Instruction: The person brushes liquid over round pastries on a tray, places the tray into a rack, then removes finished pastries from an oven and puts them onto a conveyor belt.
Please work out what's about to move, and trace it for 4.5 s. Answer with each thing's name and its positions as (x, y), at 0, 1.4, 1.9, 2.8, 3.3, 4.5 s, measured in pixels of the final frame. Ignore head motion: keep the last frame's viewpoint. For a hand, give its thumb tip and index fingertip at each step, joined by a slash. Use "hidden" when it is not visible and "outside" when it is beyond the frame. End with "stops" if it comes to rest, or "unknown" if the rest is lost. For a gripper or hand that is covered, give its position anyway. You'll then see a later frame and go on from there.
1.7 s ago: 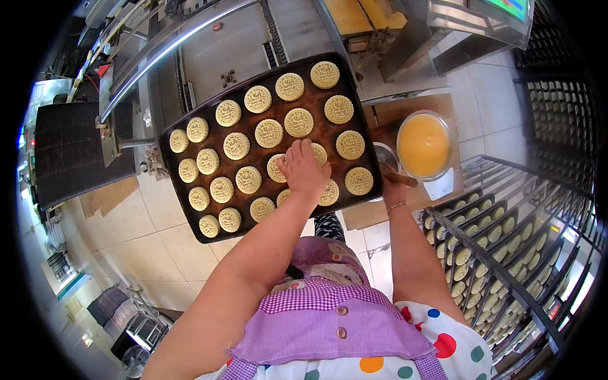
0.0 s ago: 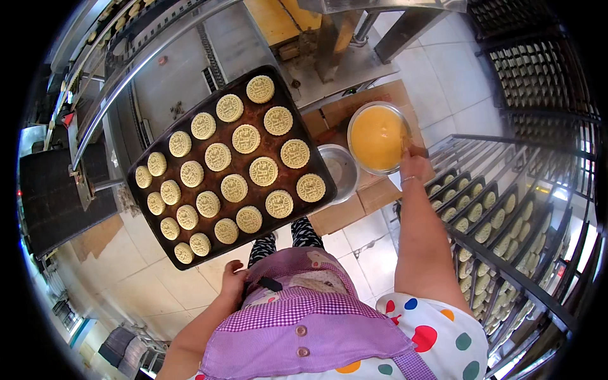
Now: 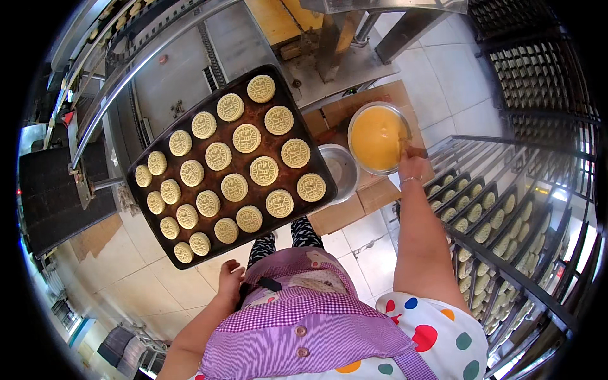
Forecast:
wooden pastry brush: (404, 147) (216, 120) (165, 159) (254, 141) (280, 124) (397, 148)
left hand: (243, 268)/(236, 261) (219, 281)/(219, 278) (211, 286)/(208, 282) (217, 289)/(214, 284) (227, 285)/(223, 280) (256, 278)/(251, 269)
right hand: (404, 148)/(408, 153) (209, 127)/(212, 109) (159, 167)/(162, 150) (245, 145)/(254, 131) (272, 129)/(281, 119) (393, 148)/(397, 144)

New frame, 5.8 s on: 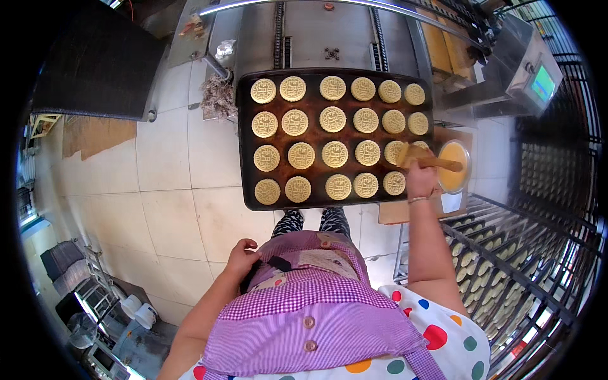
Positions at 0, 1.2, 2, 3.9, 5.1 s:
wooden pastry brush: (424, 160) (381, 185) (437, 190) (351, 89) (256, 136)
left hand: (261, 254)/(255, 245) (252, 249)/(247, 239) (280, 243)/(275, 232) (292, 251)/(284, 242) (265, 256)/(258, 250)
right hand: (410, 156)/(415, 149) (372, 187)/(377, 186) (426, 189)/(432, 185) (342, 98)/(336, 86) (257, 151)/(262, 145)

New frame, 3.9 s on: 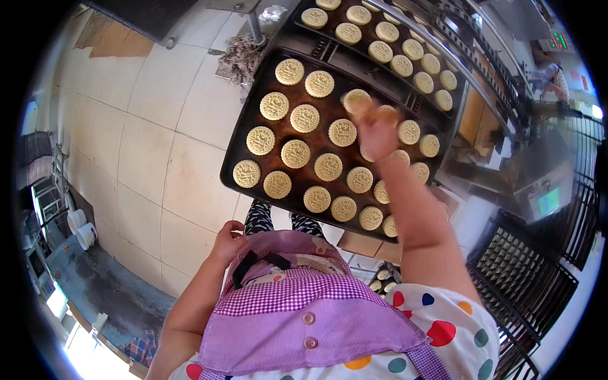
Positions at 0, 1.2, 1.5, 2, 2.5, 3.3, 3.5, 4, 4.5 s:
wooden pastry brush: (372, 113) (258, 116) (283, 64) (338, 102) (435, 157) (445, 154) (423, 228) (286, 199) (415, 244)
left hand: (247, 240)/(243, 229) (220, 235)/(215, 226) (218, 235)/(213, 226) (227, 228)/(223, 218) (253, 230)/(250, 218) (270, 230)/(266, 217) (258, 228)/(255, 215) (215, 210)/(215, 197) (215, 210)/(215, 196)
right hand: (359, 117)/(360, 103) (253, 132)/(260, 128) (279, 80)/(283, 71) (330, 109)/(333, 105) (427, 159)/(429, 157) (440, 154)/(443, 153) (415, 225)/(419, 217) (274, 200)/(280, 188) (405, 234)/(406, 236)

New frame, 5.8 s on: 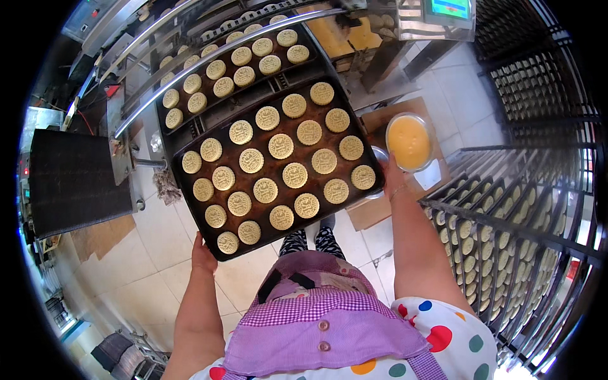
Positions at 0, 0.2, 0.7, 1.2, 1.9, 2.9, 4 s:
black baking tray of pastries: (272, 166) (271, 168) (305, 229) (372, 288) (401, 239) hidden hidden
round embossed pastry: (324, 161) (320, 164) (361, 260) (401, 319) (428, 269) hidden hidden
left hand: (198, 231)/(211, 228) (197, 233)/(211, 229) (213, 274)/(215, 259) (317, 290)/(319, 278) (391, 212)/(389, 202) (343, 326)/(349, 324) (442, 369)/(440, 369)
right hand: (391, 151)/(375, 155) (389, 148)/(387, 153) (406, 254)/(389, 256) (402, 323)/(389, 319) (417, 297)/(409, 287) (363, 315)/(363, 310) (369, 342)/(371, 337)

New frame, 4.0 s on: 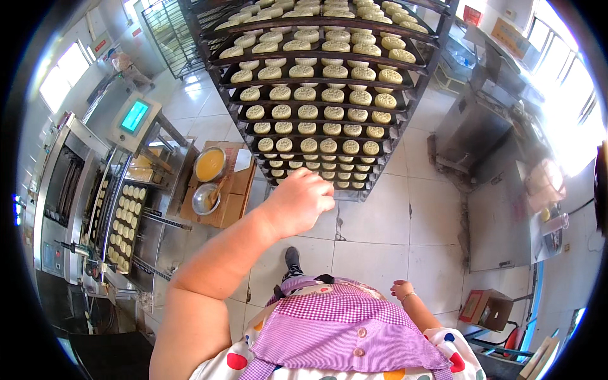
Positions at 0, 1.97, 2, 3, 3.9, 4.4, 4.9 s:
left hand: (320, 206)/(325, 208) (338, 375)/(347, 372) (337, 373)/(346, 370) outside (113, 348)/(109, 339) (104, 342)/(99, 332) (93, 306)/(90, 294)
right hand: (393, 288)/(393, 284) (389, 294)/(388, 289) (391, 295)/(389, 290) (358, 277)/(352, 274) (273, 276)/(273, 272) (273, 266)/(273, 262) (264, 245)/(266, 242)

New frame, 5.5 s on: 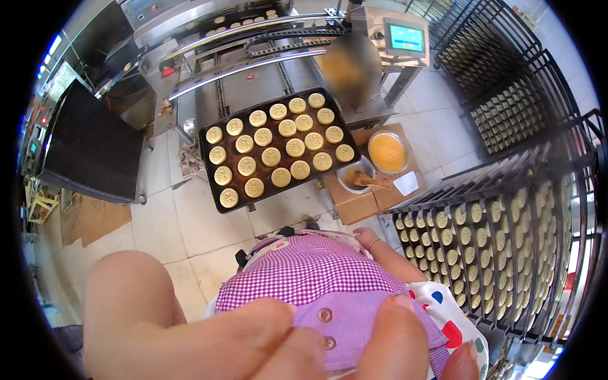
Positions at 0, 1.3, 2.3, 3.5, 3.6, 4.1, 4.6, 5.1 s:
wooden pastry brush: (364, 180) (364, 180) (364, 180) (368, 180) (368, 171) (367, 166) (364, 168) (367, 172)
left hand: (268, 346)/(282, 319) (246, 324)/(267, 282) (280, 219)/(280, 211) (292, 137)/(289, 119) (294, 136)/(292, 118) (290, 135)/(284, 122) (291, 185)/(290, 167) (290, 184)/(285, 169)
right hand: (356, 237)/(354, 233) (351, 239)/(351, 236) (352, 240)/(351, 236) (385, 193)/(387, 190) (385, 186)/(387, 183) (380, 182)/(382, 179) (371, 180)/(373, 176) (371, 183)/(374, 179)

